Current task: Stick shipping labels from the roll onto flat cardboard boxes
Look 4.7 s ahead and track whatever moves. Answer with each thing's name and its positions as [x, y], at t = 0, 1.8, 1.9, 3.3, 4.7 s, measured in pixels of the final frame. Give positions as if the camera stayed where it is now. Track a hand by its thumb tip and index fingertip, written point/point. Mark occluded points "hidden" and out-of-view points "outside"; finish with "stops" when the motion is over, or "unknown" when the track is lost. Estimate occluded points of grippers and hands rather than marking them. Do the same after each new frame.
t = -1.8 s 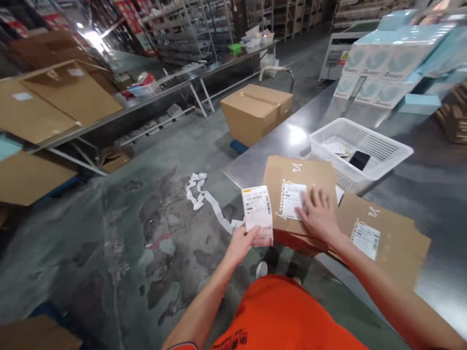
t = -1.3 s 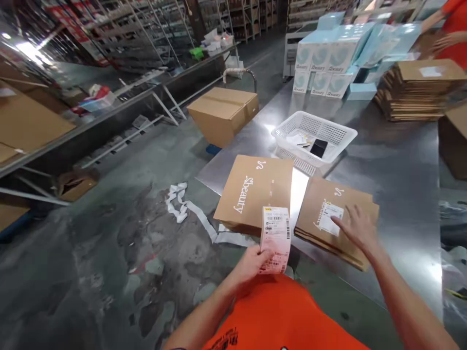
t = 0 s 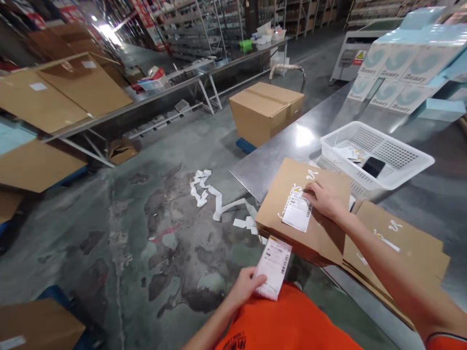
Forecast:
strip of shipping labels: [273, 268] [285, 241] [308, 256] [255, 237] [301, 281]
flat cardboard box: [305, 209] [311, 209] [341, 222] [397, 251] hidden
white shipping label: [297, 211] [309, 211] [339, 229] [382, 246] hidden
white shipping label: hidden hidden hidden [296, 207] [419, 277]
left hand: [268, 273]/[265, 280] [278, 242]/[283, 236] [300, 261]/[303, 261] [258, 241]/[260, 243] [299, 267]/[285, 272]
right hand: [304, 192]/[305, 191] [340, 216]/[352, 206] [380, 242]/[396, 234] [288, 200]/[293, 185] [309, 257]/[313, 260]

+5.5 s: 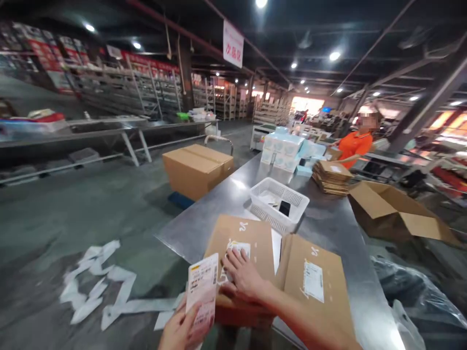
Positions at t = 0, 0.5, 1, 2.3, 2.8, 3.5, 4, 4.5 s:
strip of shipping labels: [202, 295] [219, 314] [242, 341] [254, 315] [222, 323] [181, 313] [234, 289] [255, 319]
flat cardboard box: [241, 261] [309, 280] [323, 293] hidden hidden hidden hidden hidden
flat cardboard box: hidden [234, 266] [234, 266] hidden [308, 279] stops
flat cardboard box: hidden hidden hidden [232, 255] [232, 255] [232, 255] [235, 258] [309, 277]
white shipping label: [239, 259] [308, 280] [312, 290] hidden hidden hidden hidden hidden
white shipping label: hidden hidden hidden hidden hidden [224, 252] [232, 249] [309, 281]
right hand: [223, 281]/[224, 256] [326, 282]/[334, 280] [241, 318]/[252, 327] unknown

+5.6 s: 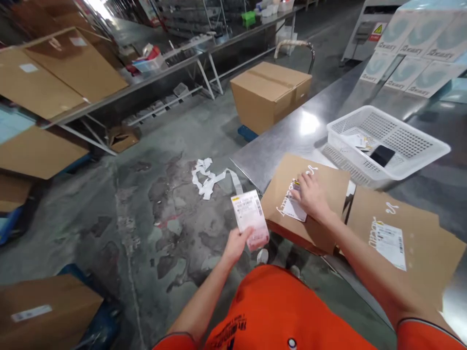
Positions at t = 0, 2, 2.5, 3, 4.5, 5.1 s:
strip of shipping labels: [250, 220] [361, 248] [379, 271] [343, 269] [255, 234] [350, 264]
flat cardboard box: [305, 199] [408, 260] [436, 268] [433, 259] stops
flat cardboard box: hidden [303, 205] [303, 205] [303, 205] [303, 205] [368, 227]
white shipping label: [295, 202] [381, 254] [406, 262] [404, 253] [404, 253] hidden
white shipping label: hidden hidden hidden hidden [295, 202] [370, 230]
left hand: [257, 232]/[257, 234] [374, 233]/[366, 233] [397, 289]/[376, 282] [326, 285]/[309, 249] [257, 236]/[257, 240] [345, 270]/[347, 254]
right hand: [290, 196]/[295, 182] outside outside [361, 260]/[366, 273] [290, 195]/[293, 184] [402, 236]/[420, 237]

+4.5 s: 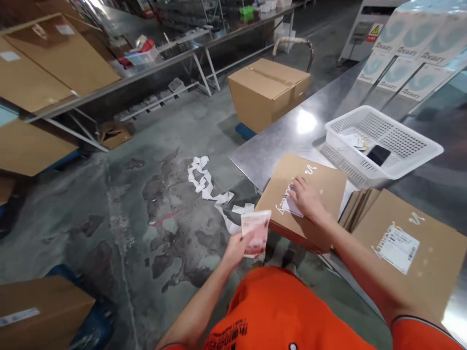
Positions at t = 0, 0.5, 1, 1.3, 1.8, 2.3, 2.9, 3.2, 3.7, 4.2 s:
strip of shipping labels: [255, 233] [350, 263] [381, 282] [321, 269] [278, 254] [277, 262] [259, 205] [262, 206] stops
flat cardboard box: [303, 199] [366, 226] [414, 251] stops
white shipping label: [294, 201] [367, 229] [403, 246] stops
white shipping label: hidden hidden hidden hidden [292, 214] [292, 214] [290, 215] [291, 214] [292, 215] [322, 201]
left hand: [256, 236]/[257, 239] [345, 269]/[347, 253] unknown
right hand: [290, 194]/[292, 183] [399, 234]/[416, 235] [404, 264]/[388, 243] [329, 257]/[325, 262] [297, 193]/[301, 191] [297, 190]/[295, 191] [306, 204]/[306, 204] [304, 200]/[305, 203] [298, 204]/[303, 202] [322, 203]/[325, 200]

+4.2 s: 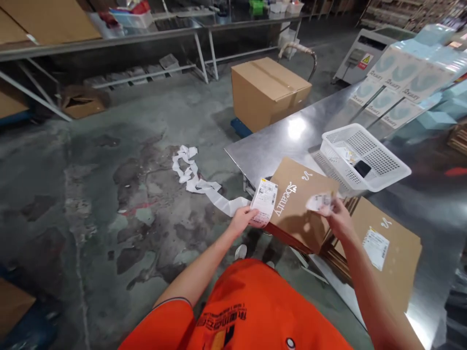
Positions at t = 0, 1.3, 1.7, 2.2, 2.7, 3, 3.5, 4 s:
strip of shipping labels: [263, 202] [265, 203] [263, 203] [262, 202] [291, 236] [310, 254] [301, 265] [279, 258]
flat cardboard box: [301, 202] [301, 202] [301, 202] [301, 202] [345, 229] [379, 256] [395, 260] [395, 260]
white shipping label: [320, 203] [293, 199] [291, 200] [295, 204] [339, 232] [375, 255] [388, 256] [388, 256]
left hand: [261, 210]/[261, 211] [261, 211]/[263, 210] [262, 211]/[263, 212] [260, 210]/[260, 209] [290, 244]/[287, 244] [310, 265]/[306, 261] [306, 267]/[291, 237] [277, 268]/[269, 264]
right hand: [321, 205]/[322, 203] [303, 187]/[296, 187] [299, 193]/[297, 186] [287, 212]/[283, 201] [376, 250]/[374, 250] [405, 267]/[415, 267] [308, 255]/[308, 262] [298, 201]/[303, 190]

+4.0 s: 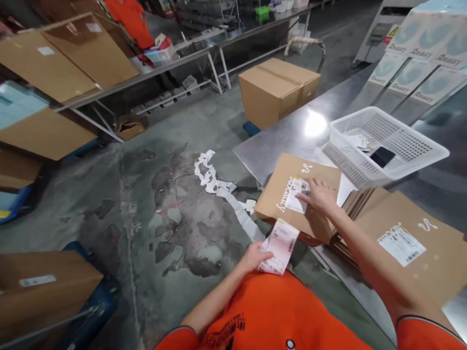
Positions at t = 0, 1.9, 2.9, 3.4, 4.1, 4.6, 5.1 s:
strip of shipping labels: [279, 247] [300, 248] [262, 204] [334, 220] [362, 245] [346, 276] [290, 244]
flat cardboard box: hidden [302, 197] [302, 197] [389, 227] [402, 253] stops
white shipping label: [297, 195] [394, 235] [394, 235] hidden hidden hidden hidden
white shipping label: hidden hidden [297, 199] [380, 227] [381, 247] [396, 248] [396, 248]
right hand: [298, 192]/[305, 182] [306, 233]/[311, 243] [280, 213]/[279, 199] [432, 246]/[432, 240] outside/[452, 293] [359, 261]/[340, 237] [290, 236]/[291, 241]

